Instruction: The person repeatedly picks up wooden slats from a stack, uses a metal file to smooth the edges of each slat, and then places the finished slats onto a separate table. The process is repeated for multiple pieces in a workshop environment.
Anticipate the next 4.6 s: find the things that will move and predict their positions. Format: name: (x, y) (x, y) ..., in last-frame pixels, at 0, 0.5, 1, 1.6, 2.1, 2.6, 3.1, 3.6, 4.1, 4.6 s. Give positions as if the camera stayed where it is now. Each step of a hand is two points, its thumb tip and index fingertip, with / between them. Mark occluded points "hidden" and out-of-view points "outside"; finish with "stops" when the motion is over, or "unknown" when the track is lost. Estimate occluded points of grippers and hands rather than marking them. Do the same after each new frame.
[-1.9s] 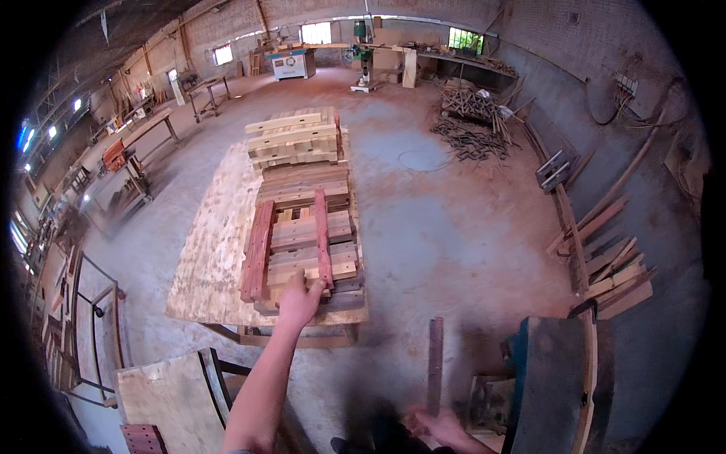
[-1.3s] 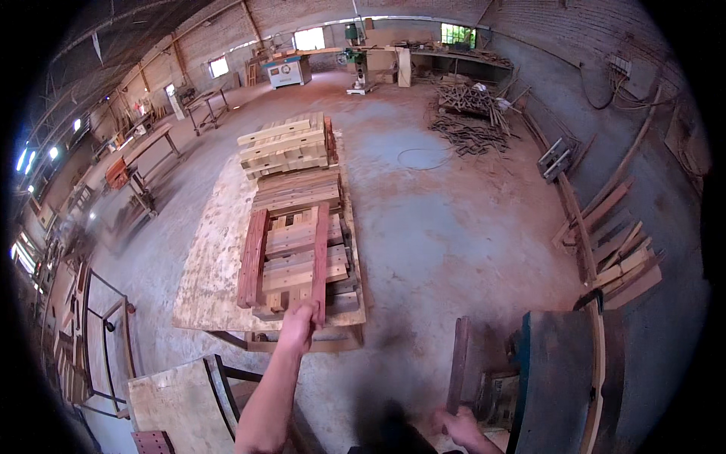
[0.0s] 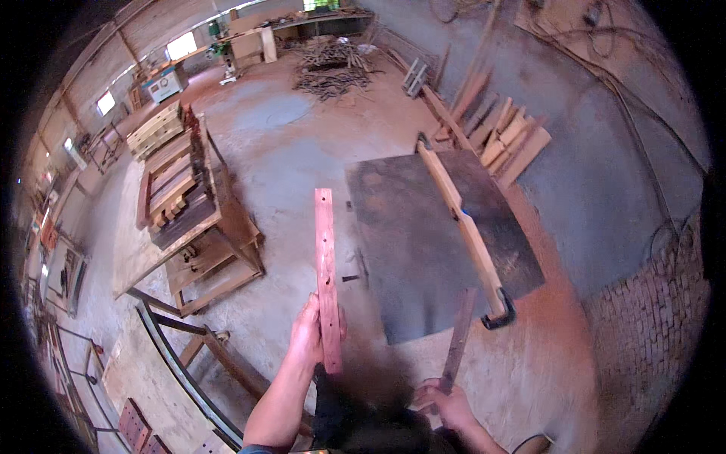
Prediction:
long dark flat stick (file): (458, 343) (522, 371) (518, 382) (509, 378) (501, 378) (505, 375) (566, 363) (526, 346) (514, 341) (507, 369)
reddish wooden slat with holes: (328, 280) (432, 286) (453, 286) (469, 280) (469, 276) (472, 283) (489, 273) (484, 326) (473, 315) (473, 282)
left hand: (307, 295)/(331, 300) (419, 295)/(435, 290) (442, 295)/(457, 294) (466, 288)/(456, 276) (470, 284)/(460, 276) (469, 297)/(469, 296) (457, 294)/(461, 282) (460, 304)/(470, 295) (474, 334)/(459, 317) (474, 299)/(463, 284)
right hand: (428, 390)/(425, 385) (491, 403)/(486, 400) (497, 405)/(494, 402) (508, 416)/(509, 406) (508, 418)/(507, 406) (508, 416)/(507, 405) (533, 394)/(528, 397) (500, 375)/(497, 371) (481, 370)/(483, 366) (509, 409)/(502, 403)

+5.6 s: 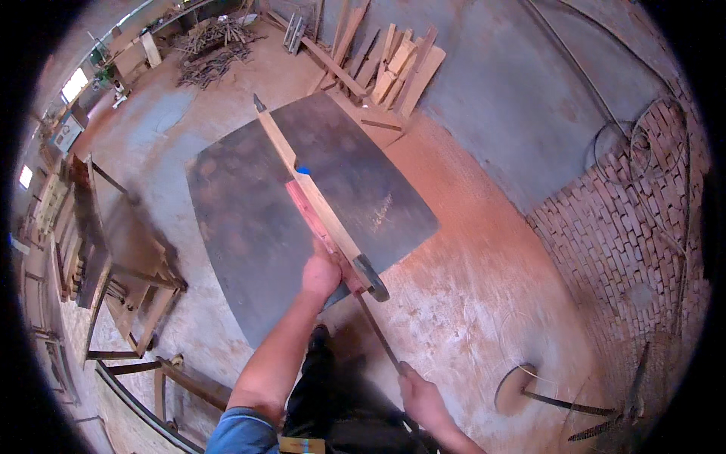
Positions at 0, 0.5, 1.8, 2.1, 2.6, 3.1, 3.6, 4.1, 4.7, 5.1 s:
long dark flat stick (file): (381, 338) (375, 328) (331, 254) (321, 237) (292, 201) (319, 295) (277, 308) (191, 356) (155, 382) (136, 367)
reddish wooden slat with holes: (324, 238) (318, 230) (287, 176) (281, 166) (271, 144) (235, 186) (130, 319) (127, 424) outside outside
left hand: (335, 254)/(316, 236) (325, 239)/(311, 233) (293, 186)/(283, 186) (287, 173)/(277, 173) (276, 152)/(270, 156) (238, 204)/(245, 201) (156, 355)/(146, 348) (155, 437)/(148, 440) outside outside
right hand: (403, 380)/(404, 365) (394, 365)/(394, 350) (345, 299)/(351, 285) (332, 283)/(340, 270) (305, 239)/(310, 224) (342, 327)/(342, 324) (320, 339)/(315, 329) (219, 373)/(218, 363) (162, 379)/(174, 376) (139, 355)/(150, 354)

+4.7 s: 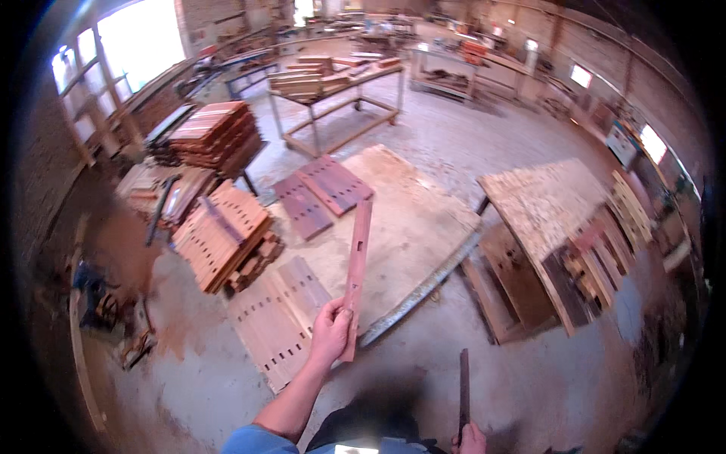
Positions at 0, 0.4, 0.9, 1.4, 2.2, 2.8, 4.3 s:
long dark flat stick (file): (464, 394) (486, 364) (466, 340) (456, 327) (448, 314) (446, 311) (452, 318)
reddish wooden slat with holes: (355, 278) (316, 270) (259, 252) (204, 240) stops
dark purplish wooden slat: (222, 220) (222, 220) (222, 220) (222, 220) (228, 212) (227, 216) (216, 236)
left hand: (349, 309)/(350, 301) (318, 295)/(324, 289) (278, 273)/(273, 269) (219, 253)/(213, 257) (247, 228)/(235, 231) (240, 228)/(235, 238) (220, 249)/(212, 253)
right hand: (465, 428)/(459, 432) (496, 391)/(488, 403) (479, 368)/(475, 384) (472, 353)/(469, 366) (467, 343)/(464, 356) (465, 340)/(464, 355) (472, 345)/(471, 359)

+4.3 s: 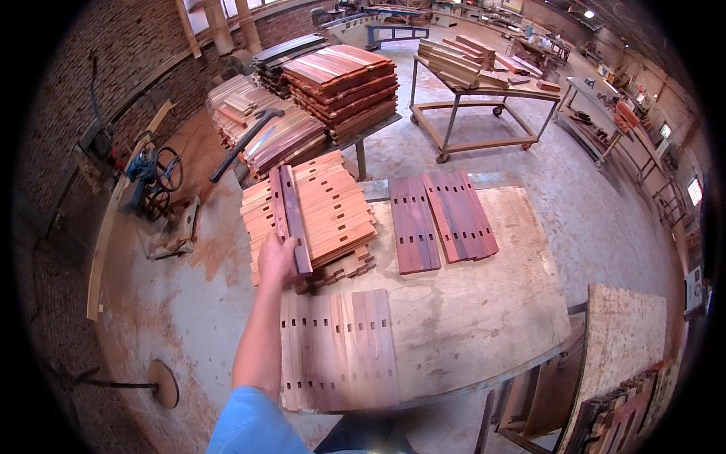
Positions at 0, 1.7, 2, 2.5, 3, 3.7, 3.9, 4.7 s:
long dark flat stick (file): (484, 423) (473, 450) outside outside outside outside outside outside
reddish wooden slat with holes: hidden (627, 415) (627, 415) (626, 416) (613, 435) outside outside outside
left hand: (294, 239)/(283, 235) (374, 226)/(369, 216) (553, 363)/(551, 348) (607, 402)/(600, 404) (583, 431)/(578, 432) outside outside outside

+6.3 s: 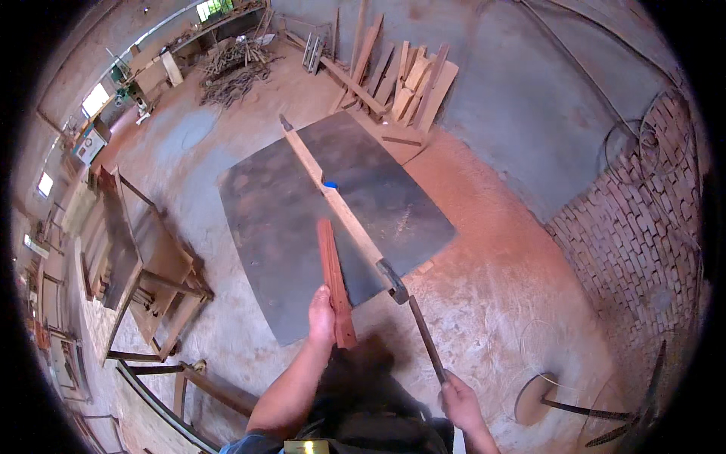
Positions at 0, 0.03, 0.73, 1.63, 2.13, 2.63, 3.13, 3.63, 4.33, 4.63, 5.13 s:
long dark flat stick (file): (428, 340) (429, 342) (436, 349) (416, 345) (409, 338) (400, 325) (385, 302) (367, 275) (344, 240) (331, 217) (331, 275)
reddish wooden slat with holes: (335, 284) (337, 284) (353, 273) (357, 252) (350, 245) (342, 234) (331, 219) (320, 200) (306, 177) (299, 158) (277, 161)
left hand: (326, 288)/(336, 288) (328, 288)/(339, 288) (358, 282)/(357, 275) (365, 264)/(355, 255) (357, 262)/(338, 248) (349, 247)/(336, 239) (339, 226)/(330, 226) (326, 210)/(317, 207) (311, 183)/(303, 182) (307, 165)/(298, 165) (283, 178)/(288, 176)
right hand: (443, 386)/(440, 374) (445, 387)/(442, 374) (453, 392)/(450, 380) (440, 385)/(439, 373) (430, 379)/(432, 362) (418, 363)/(420, 349) (405, 341)/(407, 326) (384, 314)/(388, 304) (354, 275)/(362, 268) (342, 248)/(345, 245) (339, 295)/(346, 293)

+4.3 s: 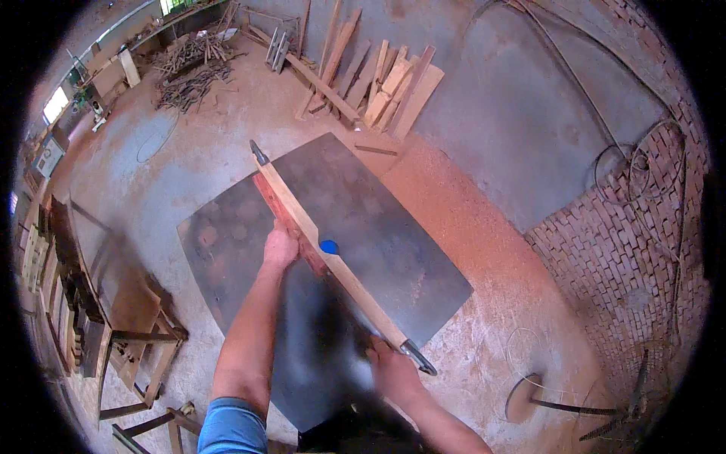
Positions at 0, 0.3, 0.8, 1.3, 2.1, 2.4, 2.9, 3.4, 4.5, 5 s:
long dark flat stick (file): (352, 312) (330, 282) (340, 350) (342, 348) (234, 421) (197, 443) (173, 431) (161, 392) (152, 413) (152, 354)
reddish wooden slat with holes: (289, 224) (277, 198) (252, 208) (159, 354) outside outside outside outside outside outside
left hand: (295, 229)/(284, 227) (287, 205)/(275, 203) (261, 227)/(266, 223) (196, 388)/(188, 363) outside outside outside outside outside (66, 356)/(67, 361)
right hand: (372, 354)/(375, 341) (351, 322)/(351, 314) (356, 376)/(359, 366) (379, 380)/(381, 367) (263, 439)/(268, 423) (213, 453)/(216, 439) (183, 436)/(191, 426) (167, 391)/(175, 384) (161, 418)/(166, 409) (166, 364)/(171, 358)

